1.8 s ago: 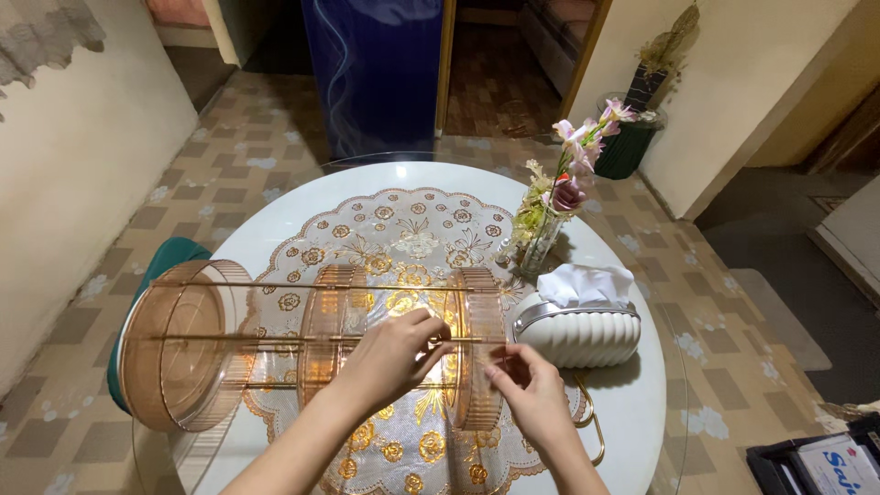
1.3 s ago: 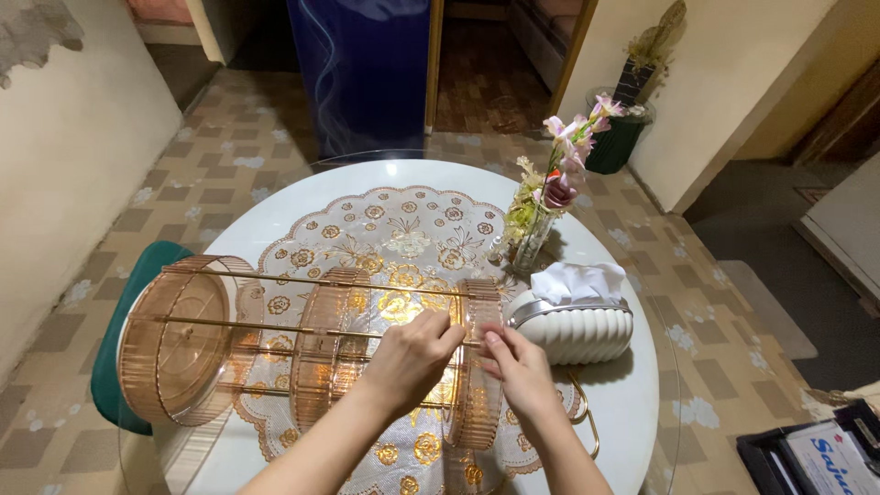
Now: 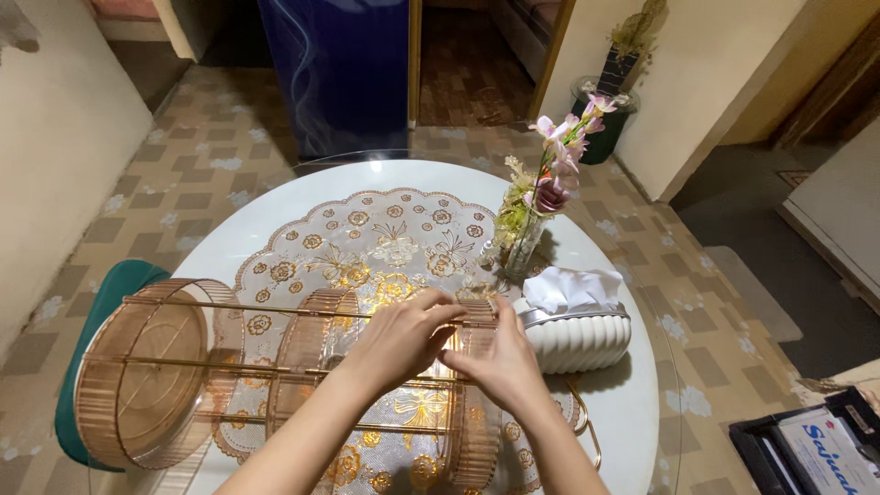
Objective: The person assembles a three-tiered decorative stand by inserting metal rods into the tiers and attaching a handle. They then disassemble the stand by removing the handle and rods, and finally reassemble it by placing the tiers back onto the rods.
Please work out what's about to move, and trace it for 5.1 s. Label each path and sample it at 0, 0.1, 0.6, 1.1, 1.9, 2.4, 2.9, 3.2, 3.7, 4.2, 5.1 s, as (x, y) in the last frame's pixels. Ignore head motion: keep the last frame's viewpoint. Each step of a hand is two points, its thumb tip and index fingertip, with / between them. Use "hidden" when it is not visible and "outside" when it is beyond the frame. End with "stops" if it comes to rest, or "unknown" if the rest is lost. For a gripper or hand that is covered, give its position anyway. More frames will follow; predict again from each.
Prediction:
pink tiered stand with gold rods: (261, 378) (262, 374) (252, 388) (248, 396) (249, 417) (249, 422) (250, 430) (253, 419) (254, 427) (253, 417) (251, 410)
left hand: (452, 330)/(461, 313) (447, 329)/(459, 315) (439, 328)/(455, 318) (449, 401)/(451, 385) (444, 388)/(459, 360) (444, 393)/(468, 361) (451, 394)/(472, 364) (464, 383)/(466, 363) (465, 386)/(471, 366) (456, 327)/(459, 309) (452, 340)/(451, 325)
right hand: (450, 358)/(501, 303) (440, 351)/(492, 281) (449, 351)/(468, 297) (447, 402)/(490, 320) (455, 393)/(471, 314) (466, 396)/(463, 324) (460, 400)/(473, 325) (466, 389)/(496, 318) (467, 389)/(491, 323) (470, 338)/(471, 295) (481, 369)/(493, 306)

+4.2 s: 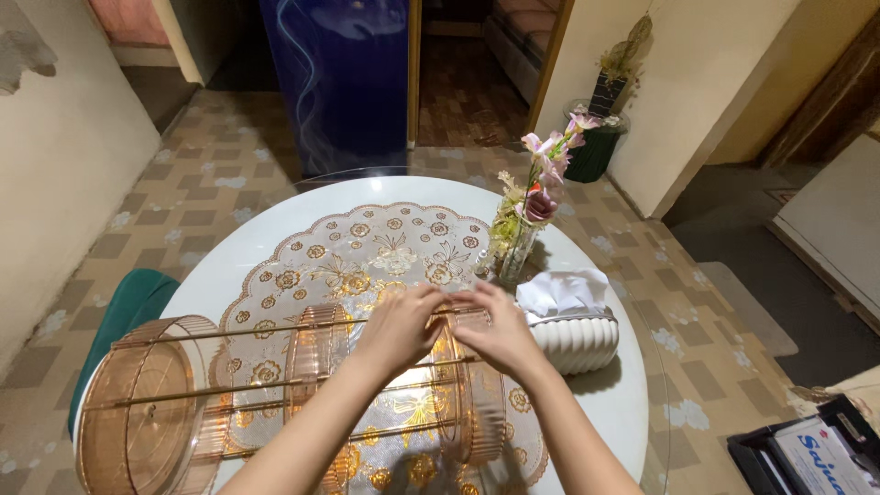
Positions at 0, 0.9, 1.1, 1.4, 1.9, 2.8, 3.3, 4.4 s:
pink tiered stand with gold rods: (259, 399) (258, 389) (259, 399) (255, 402) (255, 404) (255, 404) (261, 409) (270, 361)
clear pink ribbed round tray: (467, 380) (467, 373) (465, 374) (462, 376) (467, 377) (465, 375) (468, 374) (453, 337)
left hand: (446, 320)/(448, 304) (441, 330)/(440, 317) (455, 370)/(455, 348) (455, 366)/(460, 347) (452, 366)/(453, 361) (406, 354)/(399, 332) (367, 474)/(340, 467) (394, 412)/(412, 385)
right hand: (459, 331)/(460, 293) (468, 356)/(479, 301) (456, 382)/(468, 320) (456, 378)/(466, 318) (462, 367)/(471, 320) (483, 367)/(493, 330) (474, 464)/(473, 451) (452, 414)/(492, 330)

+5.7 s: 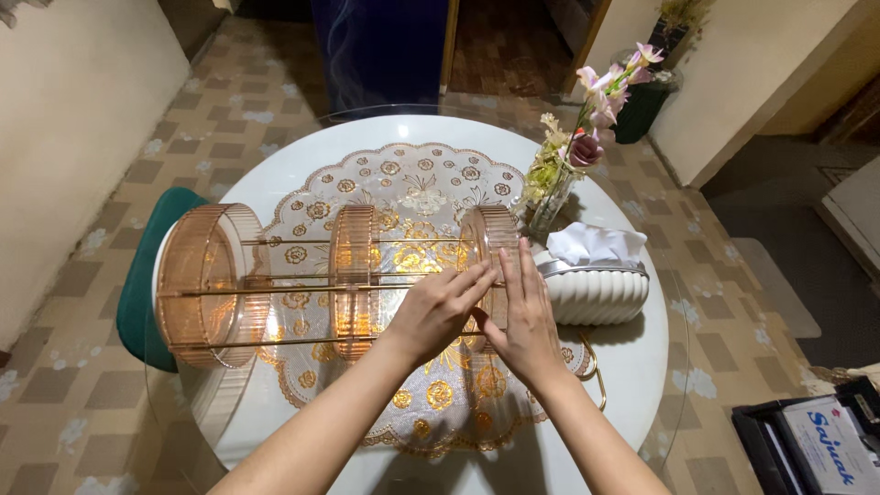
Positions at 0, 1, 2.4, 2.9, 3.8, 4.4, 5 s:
pink tiered stand with gold rods: (309, 286) (303, 282) (301, 288) (311, 287) (421, 253) (442, 285) (448, 284)
clear pink ribbed round tray: (491, 278) (490, 262) (492, 274) (502, 251) (463, 1) (493, 78) (484, 61)
left hand: (470, 303)/(489, 272) (469, 284)/(490, 258) (395, 212)/(343, 178) (375, 219)/(342, 213) (404, 226)/(350, 235) (367, 153)/(338, 123) (479, 139)/(404, 57)
right hand: (478, 314)/(504, 248) (488, 290)/(496, 225) (524, 246)/(503, 261) (487, 213)/(493, 211) (464, 98)/(462, 41) (582, 174)/(587, 145) (550, 173)/(566, 143)

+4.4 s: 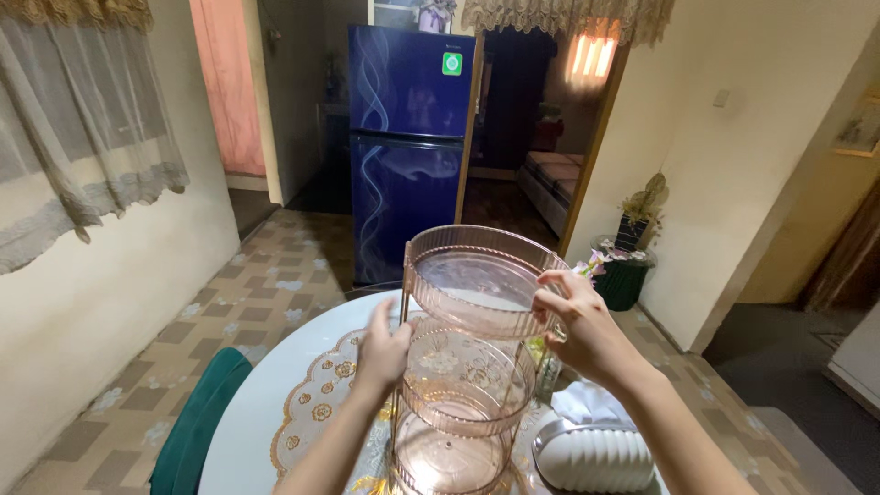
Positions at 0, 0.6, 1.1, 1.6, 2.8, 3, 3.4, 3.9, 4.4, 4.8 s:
pink tiered stand with gold rods: (458, 412) (462, 412) (463, 412) (468, 405) (460, 376) (459, 380) (458, 377) (449, 386) (446, 397) (447, 396)
clear pink ribbed round tray: (485, 281) (479, 270) (478, 273) (478, 268) (467, 258) (464, 259) (467, 259) (470, 265) stops
left hand: (409, 321)/(389, 301) (479, 315)/(440, 276) (479, 329)/(445, 313) (494, 318)/(455, 312) (499, 300)/(461, 302) (499, 298)/(460, 302) (496, 301)/(460, 305) (469, 311)/(447, 303) (468, 306)/(446, 305) (474, 296)/(449, 294)
right hand: (543, 334)/(542, 317) (529, 333)/(538, 313) (507, 348)/(496, 338) (516, 334)/(511, 327) (517, 313)/(516, 310) (517, 309)/(516, 307) (517, 310)/(518, 308) (475, 342)/(470, 335) (468, 325)/(456, 339) (469, 347)/(467, 334)

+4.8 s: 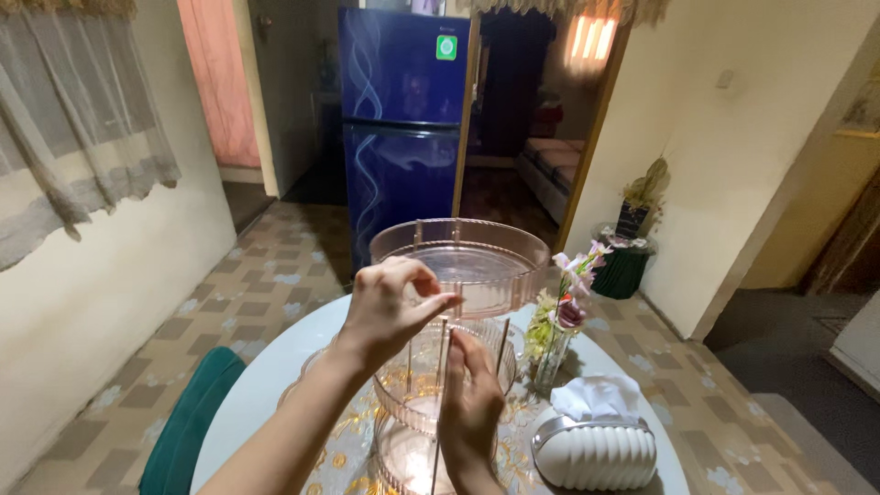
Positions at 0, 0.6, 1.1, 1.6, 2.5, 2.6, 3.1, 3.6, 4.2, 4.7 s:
pink tiered stand with gold rods: (433, 408) (450, 416) (433, 413) (339, 389) (320, 379) (319, 377) (316, 380) (324, 379) (317, 381) (315, 382)
clear pink ribbed round tray: (459, 265) (506, 258) (610, 310) (534, 404) (467, 392) (465, 388) (463, 397) (467, 403) stops
left hand: (462, 301)/(434, 298) (498, 341)/(464, 287) (412, 439)/(392, 423) (350, 414)/(331, 406) (341, 421)/(323, 402) (341, 419)/(322, 402) (360, 418)/(338, 402) (370, 440)/(330, 391) outside/(323, 447) outside/(324, 462)
right hand: (458, 354)/(456, 339) (577, 296)/(571, 298) (667, 366)/(659, 364) (587, 447)/(590, 445) (492, 421)/(491, 427) (486, 420)/(495, 425) (488, 436)/(488, 447) outside/(505, 445) outside/(521, 485) outside

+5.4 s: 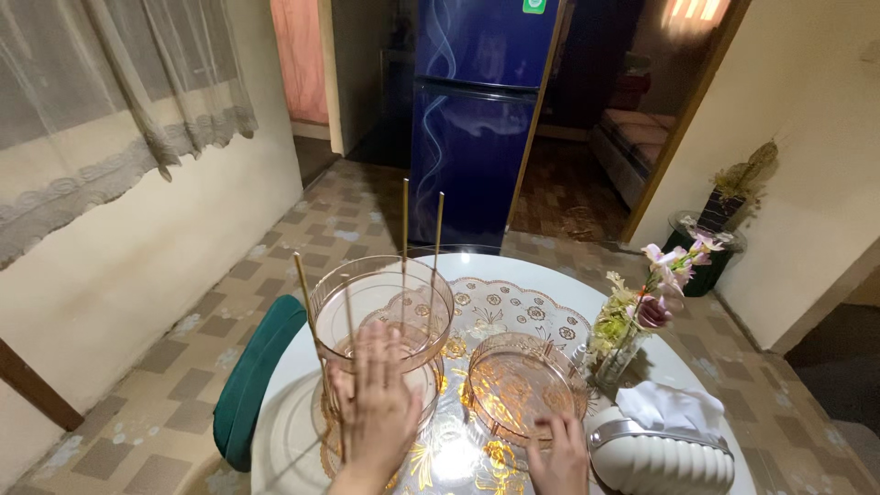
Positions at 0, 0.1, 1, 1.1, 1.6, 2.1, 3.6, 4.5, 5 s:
pink tiered stand with gold rods: (381, 344) (379, 345) (377, 362) (372, 366) (366, 366) (364, 356) (432, 476) (411, 459) (407, 463)
left hand: (423, 388)/(391, 336) (442, 390)/(408, 335) (439, 397)/(413, 344) (445, 397)/(425, 340) (406, 366)/(381, 306) (370, 381)/(359, 347) outside/(388, 463) (387, 481)/(391, 480) (387, 494)/(401, 484)
right hand: (535, 443)/(540, 424) (532, 423)/(537, 403) (514, 413)/(550, 355) (514, 416)/(550, 357) (520, 418)/(554, 363) (520, 434)/(547, 375) outside outside/(440, 476) outside/(447, 482)

